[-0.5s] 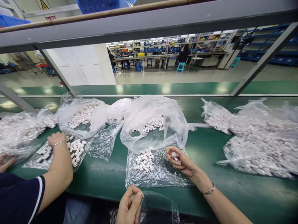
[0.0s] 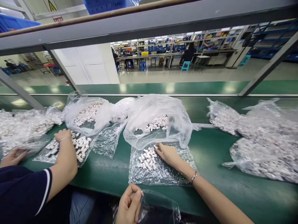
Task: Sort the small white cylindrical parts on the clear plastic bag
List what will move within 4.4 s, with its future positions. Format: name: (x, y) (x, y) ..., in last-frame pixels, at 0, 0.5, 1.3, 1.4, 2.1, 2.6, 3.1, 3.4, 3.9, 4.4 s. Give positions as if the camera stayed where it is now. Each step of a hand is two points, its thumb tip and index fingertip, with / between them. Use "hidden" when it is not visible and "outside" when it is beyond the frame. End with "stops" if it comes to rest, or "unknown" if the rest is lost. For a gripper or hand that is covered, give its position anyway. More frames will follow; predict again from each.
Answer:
clear plastic bag of white parts: (159, 208) (151, 215) (162, 207) (162, 207) (161, 208) (161, 209) (160, 209) stops
handful of small white cylindrical parts: hidden hidden (155, 156) (160, 155) (155, 153) (163, 155) (164, 161) (165, 158) (157, 159) (162, 173)
left hand: (139, 188)/(142, 197) (147, 188)/(148, 196) (144, 186)/(145, 196) stops
right hand: (157, 150)/(157, 148) outside/(146, 221) (157, 156)/(159, 159) (161, 153)/(162, 158) (155, 156)/(156, 153) (162, 155)/(162, 160) (163, 158)/(164, 166) (158, 157)/(160, 161) (155, 159)/(156, 158) (161, 173)/(162, 179)

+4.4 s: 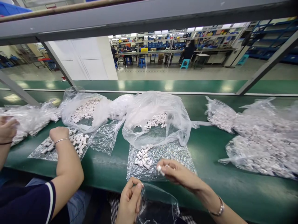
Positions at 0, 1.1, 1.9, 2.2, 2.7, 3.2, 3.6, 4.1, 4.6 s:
clear plastic bag of white parts: (158, 205) (155, 206) (156, 208) (155, 208) (156, 208) (156, 207) (155, 210) outside (153, 208)
handful of small white cylindrical parts: hidden (151, 161) (159, 162) (151, 164) (148, 159) (154, 154) (146, 162) hidden hidden
left hand: (141, 181)/(143, 190) (139, 182)/(139, 190) (139, 182)/(140, 190) (138, 183)/(139, 191) (139, 184)/(141, 189) (140, 182)/(141, 187) (139, 183)/(140, 192) (138, 185)/(139, 193) (135, 182)/(137, 192)
right hand: (159, 169)/(160, 175) (153, 163)/(153, 162) (150, 162)/(152, 163) (147, 165)/(151, 167) (148, 162)/(146, 159) (154, 153)/(152, 159) (145, 164)/(143, 159) outside/(137, 215) (156, 145)/(153, 143)

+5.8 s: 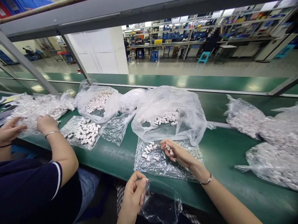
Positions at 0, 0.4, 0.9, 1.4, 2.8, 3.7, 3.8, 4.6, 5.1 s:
handful of small white cylindrical parts: (169, 149) (161, 158) (157, 147) (159, 148) (160, 146) (158, 148) (157, 149) stops
right hand: (165, 142)/(161, 146) (156, 158)/(159, 159) (157, 147)/(158, 146) (158, 148)/(158, 147) (160, 142)/(157, 144) (157, 148)/(155, 150) (153, 150)/(151, 147) (148, 147)/(153, 151) (153, 146)/(155, 152)

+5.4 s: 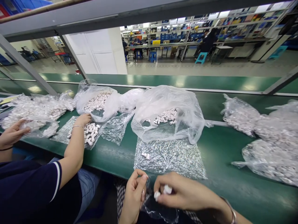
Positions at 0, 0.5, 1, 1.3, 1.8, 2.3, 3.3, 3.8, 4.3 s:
clear plastic bag of white parts: (161, 204) (159, 200) (159, 200) (161, 202) (167, 219) outside (274, 168) (293, 172) (266, 163)
few small white cylindrical parts: (145, 156) (146, 156) (152, 154) (145, 155) hidden hidden hidden hidden hidden
left hand: (146, 174)/(146, 181) (143, 174)/(144, 182) (144, 173)/(144, 181) (144, 175)/(145, 183) (150, 194)/(150, 199) outside (235, 123)/(231, 124) outside/(291, 125) (270, 165)/(267, 158)
right hand: (158, 195)/(156, 193) (150, 161)/(152, 160) (152, 152)/(151, 153) (145, 158)/(145, 154) (153, 223)/(149, 213) outside outside outside/(278, 132) outside/(280, 130)

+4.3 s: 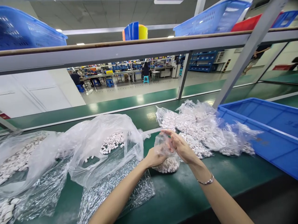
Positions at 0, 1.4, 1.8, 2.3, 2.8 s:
clear plastic bag of white parts: (166, 157) (166, 163) (163, 163) (162, 163) (165, 163)
left hand: (171, 155)/(171, 150) (168, 150)/(168, 148) (164, 144)/(164, 145) (165, 148)/(164, 149) (163, 145)/(164, 148)
right hand: (170, 135)/(162, 131) (172, 141)/(165, 142) (170, 150)/(166, 151) (170, 153)/(164, 152) (172, 157)/(168, 151)

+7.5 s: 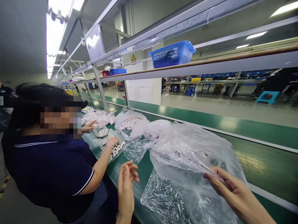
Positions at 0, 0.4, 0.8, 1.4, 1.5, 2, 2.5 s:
empty clear plastic bag: hidden (162, 191) (164, 185) (172, 193) (171, 194) (171, 199) (142, 216)
left hand: (128, 165)/(132, 162) (149, 165)/(152, 160) (135, 155)/(138, 156) (136, 160)/(139, 158) (136, 160)/(137, 159) (135, 167)/(135, 165) (126, 144)/(123, 145)

